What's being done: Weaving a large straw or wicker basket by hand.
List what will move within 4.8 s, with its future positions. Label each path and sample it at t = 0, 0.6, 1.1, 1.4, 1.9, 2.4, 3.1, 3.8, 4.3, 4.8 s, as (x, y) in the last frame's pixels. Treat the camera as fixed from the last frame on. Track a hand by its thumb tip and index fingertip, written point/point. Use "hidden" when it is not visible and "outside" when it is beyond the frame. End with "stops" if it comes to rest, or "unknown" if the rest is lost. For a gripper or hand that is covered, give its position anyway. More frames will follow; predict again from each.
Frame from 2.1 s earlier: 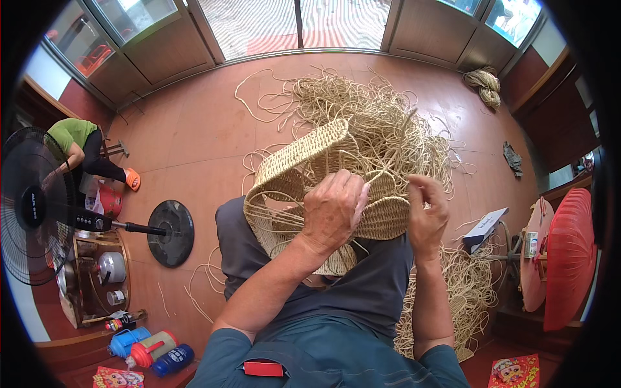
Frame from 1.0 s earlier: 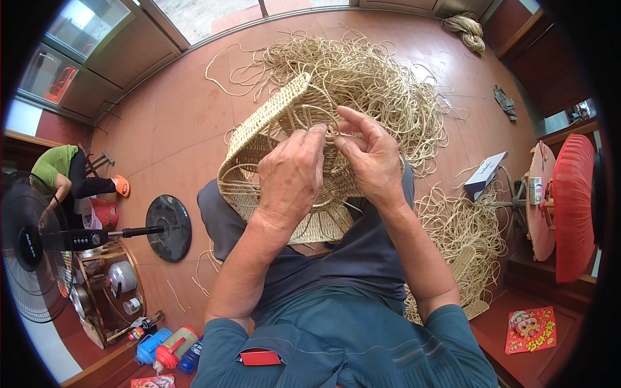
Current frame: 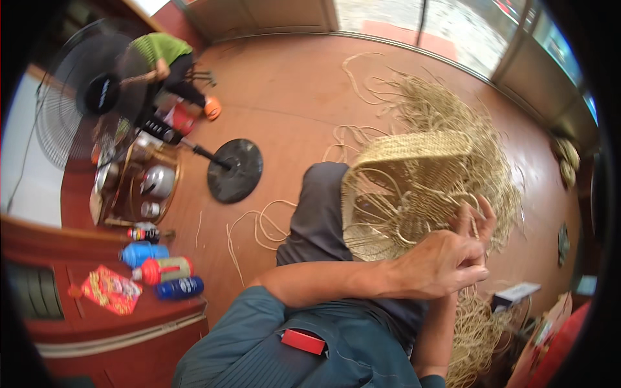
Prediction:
partly woven straw basket: (408, 199) (389, 193) (411, 196) stops
left hand: (479, 273)/(467, 270) (441, 165)/(448, 186) (441, 198)/(465, 176) (448, 208)/(469, 194) (416, 190)/(408, 190) (412, 160)/(404, 158) (425, 174)/(424, 160) (426, 174)/(421, 167) (388, 165)/(382, 165) (395, 180)/(398, 170)
right hand: (463, 205)/(479, 199) (458, 194)/(457, 188) (456, 195)/(457, 183) (456, 196)/(461, 181) (448, 204)/(465, 189) (429, 203)/(436, 182) (421, 202)/(433, 177) (421, 200)/(433, 181) (410, 185)/(414, 175) (406, 178)/(410, 186)

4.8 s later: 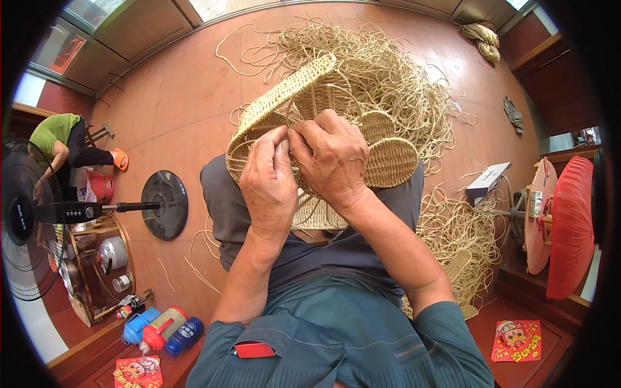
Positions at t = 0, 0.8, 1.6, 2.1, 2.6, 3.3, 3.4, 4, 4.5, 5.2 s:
left hand: (283, 141)/(283, 130) (295, 147)/(292, 125) (300, 140)/(289, 126) (289, 131)/(286, 130) (289, 126)/(291, 125) (294, 131)/(295, 125) (291, 129)/(291, 122) (308, 125)/(305, 123) (302, 133)/(301, 130) (312, 125)/(305, 128)
right hand: (295, 133)/(304, 138) (315, 132)/(311, 118) (307, 141)/(318, 136) (307, 130)/(310, 123) (315, 126)/(311, 113) (317, 128)/(322, 125) (317, 128)/(322, 126) (335, 113)/(339, 111) (317, 108)/(330, 117) (321, 109)/(335, 115)

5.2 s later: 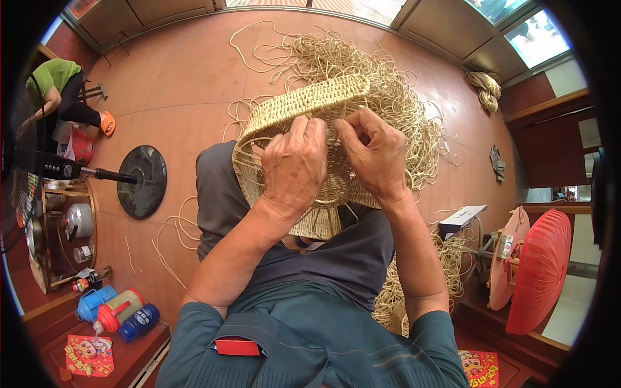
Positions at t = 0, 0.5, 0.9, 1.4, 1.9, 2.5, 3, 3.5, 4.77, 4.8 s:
left hand: (324, 134)/(316, 136) (328, 135)/(323, 133) (329, 134)/(326, 132) (328, 133)/(326, 128) (330, 131)/(325, 128) (328, 134)/(325, 131) (324, 138)/(323, 135) (328, 136)/(326, 132) (307, 142)/(314, 125) (306, 143)/(314, 126)
right hand: (338, 122)/(349, 130) (339, 122)/(350, 132) (345, 132)/(347, 126) (345, 135)/(346, 124) (344, 137)/(344, 125) (342, 133)/(342, 126) (341, 129)/(342, 125) (343, 136)/(343, 129) (361, 142)/(364, 137) (369, 140)/(371, 134)

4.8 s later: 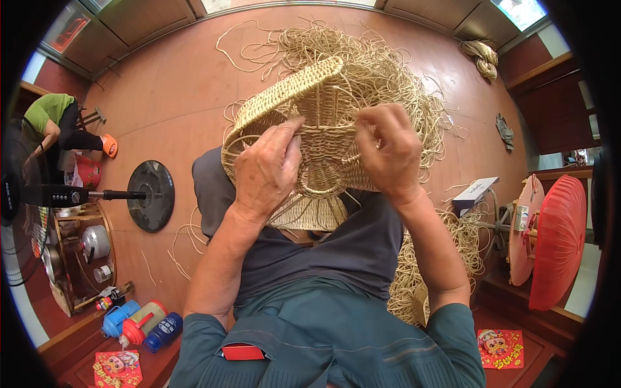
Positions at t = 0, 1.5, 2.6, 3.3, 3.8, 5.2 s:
long straw cord: (184, 243) (184, 243) (184, 243) (197, 249) (201, 245) (181, 232)
left hand: (295, 137)/(300, 118) (249, 265)/(251, 262) (233, 256)/(233, 254) (231, 290)/(221, 290) (230, 284)/(230, 283) (238, 272)/(234, 269)
right hand: (359, 125)/(361, 118) (442, 145)/(435, 142) (445, 141)/(438, 143) (454, 141)/(448, 142) (455, 141)/(447, 141) (302, 242)/(290, 248)

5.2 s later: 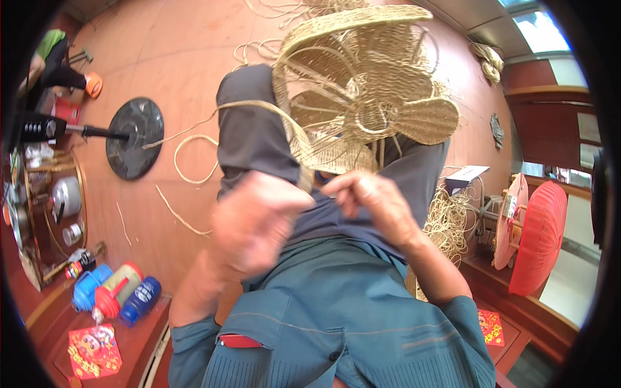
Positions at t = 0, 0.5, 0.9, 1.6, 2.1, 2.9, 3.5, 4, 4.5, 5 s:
long straw cord: (277, 112) (361, 149) (379, 142) (382, 162) (415, 161) (422, 166) (427, 168) (429, 169) (411, 175) (414, 176)
left hand: (287, 207)/(290, 200) (179, 168)/(181, 157) (159, 170)/(161, 162) (194, 146)/(189, 141) (327, 92)/(324, 86) (389, 59)/(425, 18) (385, 62)/(424, 32) (383, 60)/(415, 31) (380, 41)/(400, 2) (386, 38)/(397, 0)
right hand: (363, 175)/(337, 186) (421, 132)/(407, 148) (467, 125)/(449, 121) (463, 97)/(457, 96) (451, 94)/(450, 94) (420, 75)/(420, 75) (418, 76)/(421, 75) (407, 71)/(412, 59) (393, 60)/(398, 59) (394, 58)/(401, 69)

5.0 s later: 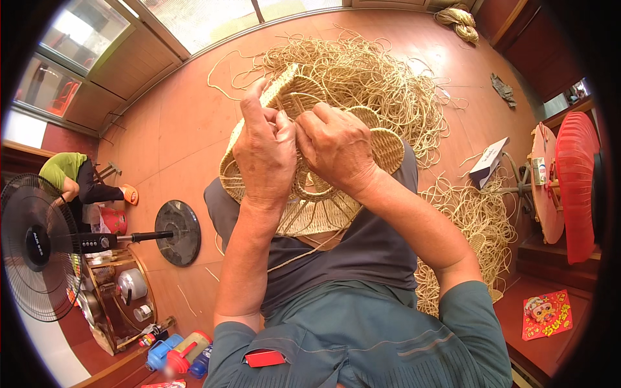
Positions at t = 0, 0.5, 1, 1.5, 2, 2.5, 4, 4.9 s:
left hand: (282, 116)/(263, 81) (279, 132)/(264, 89) (279, 135)/(279, 97) (286, 137)/(283, 114) (288, 138)/(283, 114) (292, 144)/(295, 124) (266, 152)/(266, 141) (328, 112)/(316, 73)
right hand: (299, 127)/(311, 132) (298, 132)/(306, 130) (308, 135)/(310, 131) (311, 139)/(313, 134) (310, 140)/(315, 135) (317, 136)/(313, 127) (340, 119)/(336, 112) (338, 117)/(336, 99)

